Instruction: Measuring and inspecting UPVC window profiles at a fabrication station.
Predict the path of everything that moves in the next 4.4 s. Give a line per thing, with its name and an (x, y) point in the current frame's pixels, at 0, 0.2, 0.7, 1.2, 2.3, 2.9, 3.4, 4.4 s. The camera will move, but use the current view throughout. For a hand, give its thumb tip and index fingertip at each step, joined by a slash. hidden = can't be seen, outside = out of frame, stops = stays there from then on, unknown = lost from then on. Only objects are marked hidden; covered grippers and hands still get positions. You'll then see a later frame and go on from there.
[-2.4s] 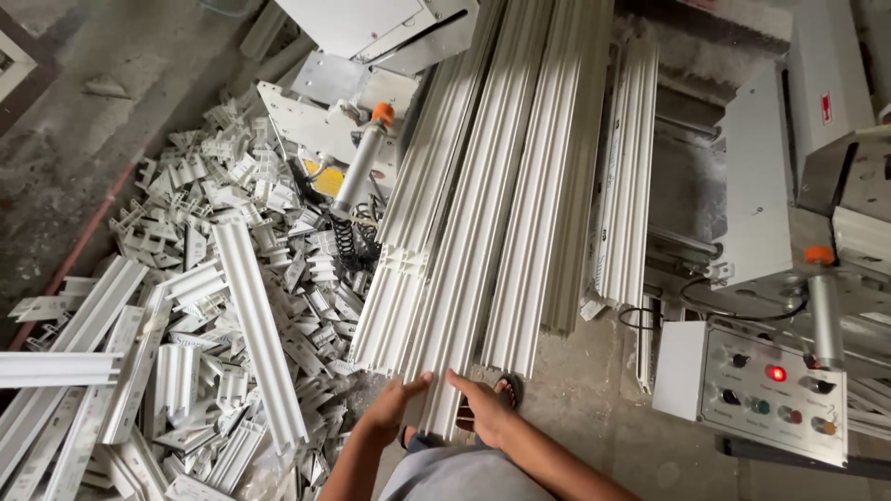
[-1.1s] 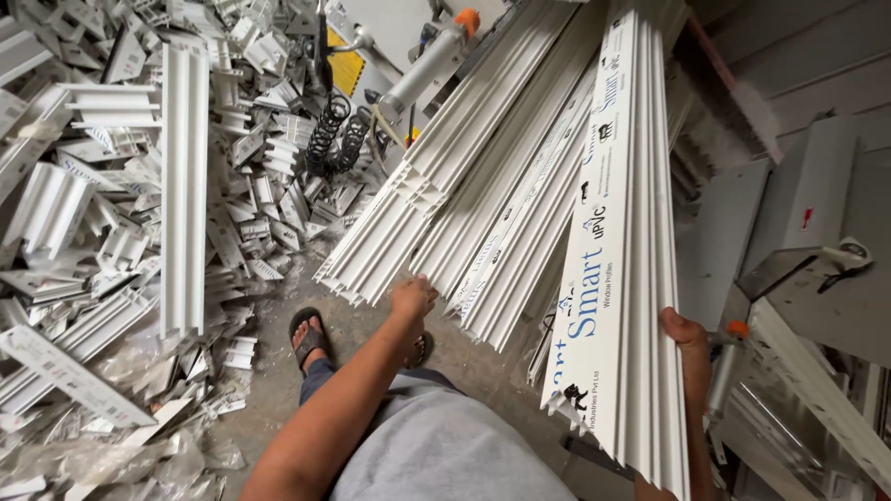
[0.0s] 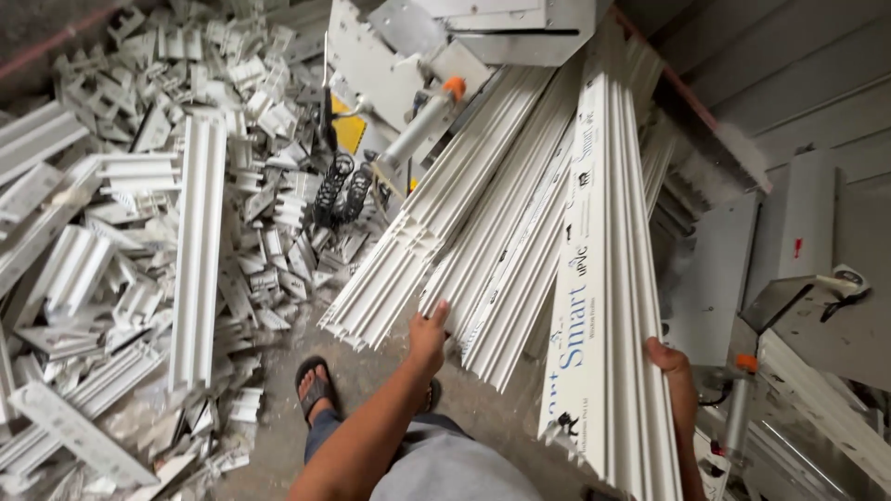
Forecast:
bunch of white uPVC profiles: (610, 257) (604, 259) (582, 256) (511, 248) (495, 201) (507, 201) (563, 221) (564, 224)
long white uPVC profile: (504, 195) (509, 193) (501, 191) (473, 227) (446, 222) (451, 225) (502, 203) (488, 211)
left hand: (442, 305)/(443, 308) (470, 297)/(470, 302) (469, 291)/(471, 293) (420, 315)/(420, 323) (408, 305)/(398, 316) (416, 303)/(408, 308) (426, 308)/(422, 309) (419, 316)/(418, 322)
right hand: (651, 347)/(625, 343) (647, 340)/(617, 329) (615, 334)/(597, 333) (519, 338)/(501, 339) (498, 294)/(473, 298) (516, 286)/(499, 291) (591, 280)/(570, 287) (588, 285)/(569, 295)

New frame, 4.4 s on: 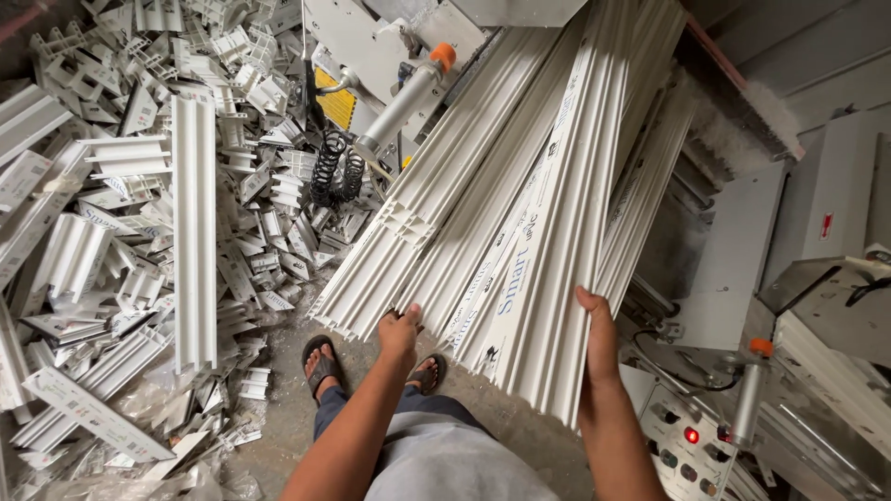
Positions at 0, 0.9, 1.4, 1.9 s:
bunch of white uPVC profiles: (568, 209) (559, 212) (539, 214) (546, 247)
long white uPVC profile: (487, 195) (471, 244) (459, 255) (460, 288)
left hand: (415, 306)/(416, 312) (375, 383)/(353, 388) (393, 353)/(370, 376) (372, 396)/(344, 414)
right hand: (577, 293)/(562, 296) (557, 290)/(543, 281) (524, 290)/(518, 283) (527, 335)/(499, 323)

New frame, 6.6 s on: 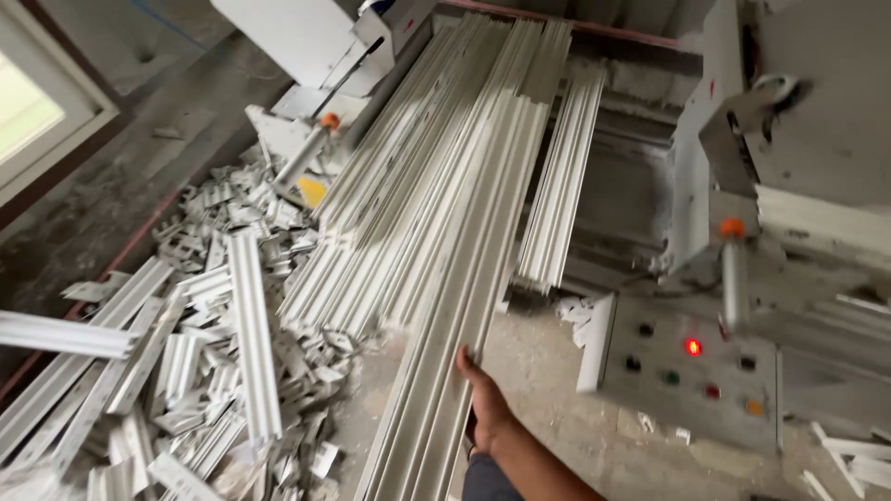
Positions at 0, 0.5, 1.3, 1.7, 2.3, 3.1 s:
bunch of white uPVC profiles: (459, 292) (473, 162) (477, 141) stops
long white uPVC profile: (432, 181) (432, 181) (434, 151) (416, 146) (439, 145) (430, 139)
blue tape measure: (777, 89) (777, 89) (777, 89) (777, 89) (777, 89) (796, 105)
right hand: (463, 344)/(456, 359) (495, 156)/(499, 174) (516, 167)/(529, 170) (636, 301)/(657, 309) (622, 313)/(661, 312) (776, 101)/(819, 100)

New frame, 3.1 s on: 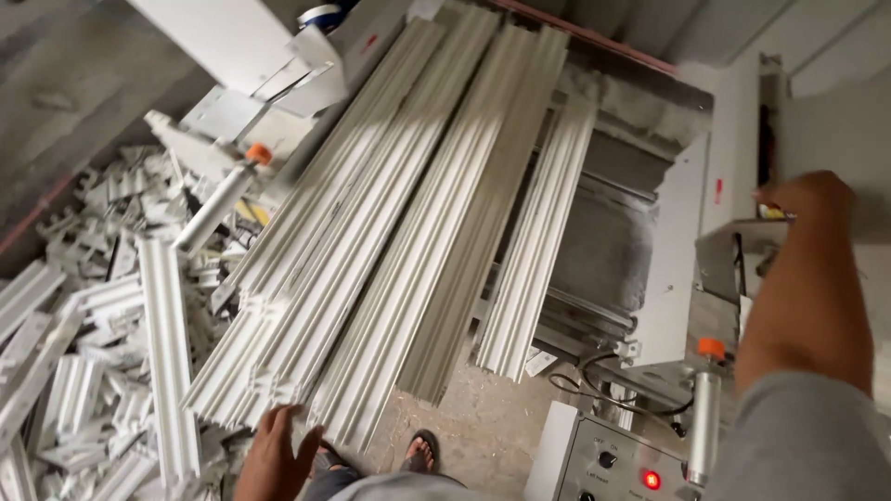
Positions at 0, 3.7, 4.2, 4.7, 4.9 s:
blue tape measure: (773, 207) hidden hidden outside (253, 482)
right hand: (754, 202)/(796, 205) (397, 204)/(390, 214) (391, 202)/(384, 213) (384, 214)/(394, 216) (323, 274)/(333, 250)

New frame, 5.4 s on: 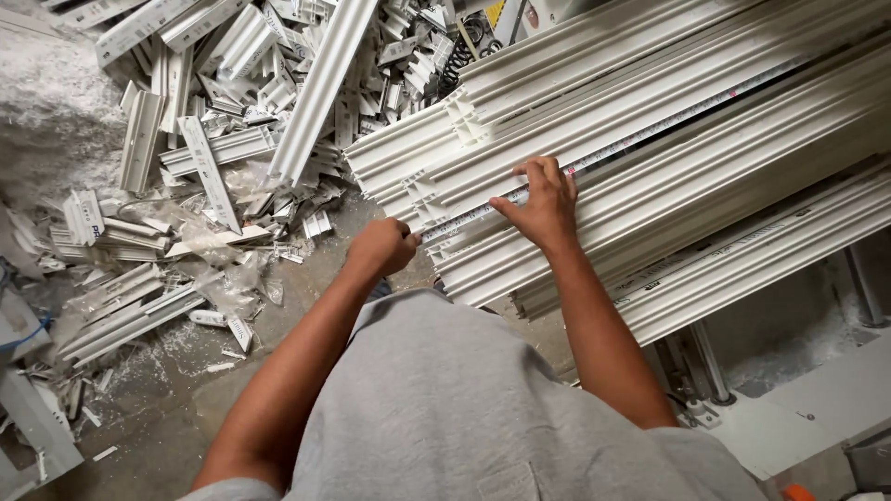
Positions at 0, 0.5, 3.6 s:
left hand: (419, 236)/(407, 243) (423, 236)/(409, 244) (495, 221)/(489, 194)
right hand: (493, 203)/(519, 173) (493, 206)/(521, 173) outside

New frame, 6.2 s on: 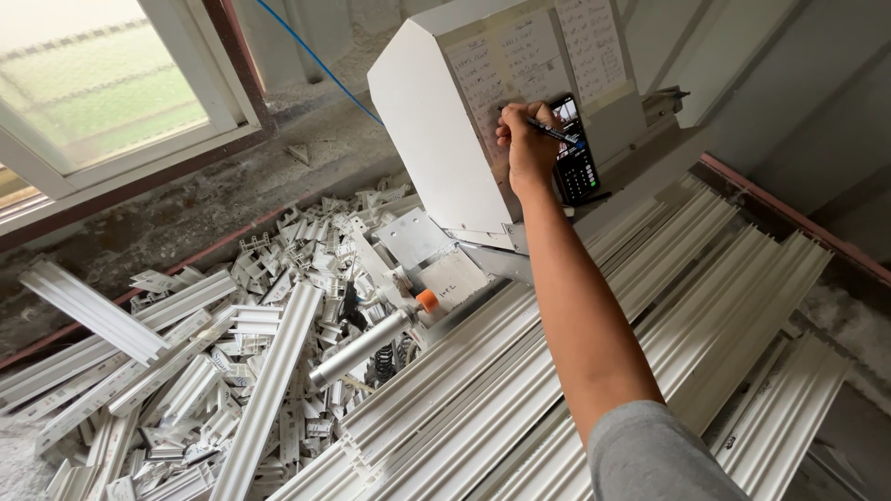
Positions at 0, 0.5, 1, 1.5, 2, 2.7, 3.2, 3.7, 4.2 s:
blue pen: (543, 128) (454, 416) outside outside outside outside outside (591, 430) (589, 449)
right hand: (510, 108)/(512, 113) (434, 428)/(427, 439) outside outside outside outside outside/(511, 487) (583, 409)/(606, 415) (551, 468)/(581, 457)

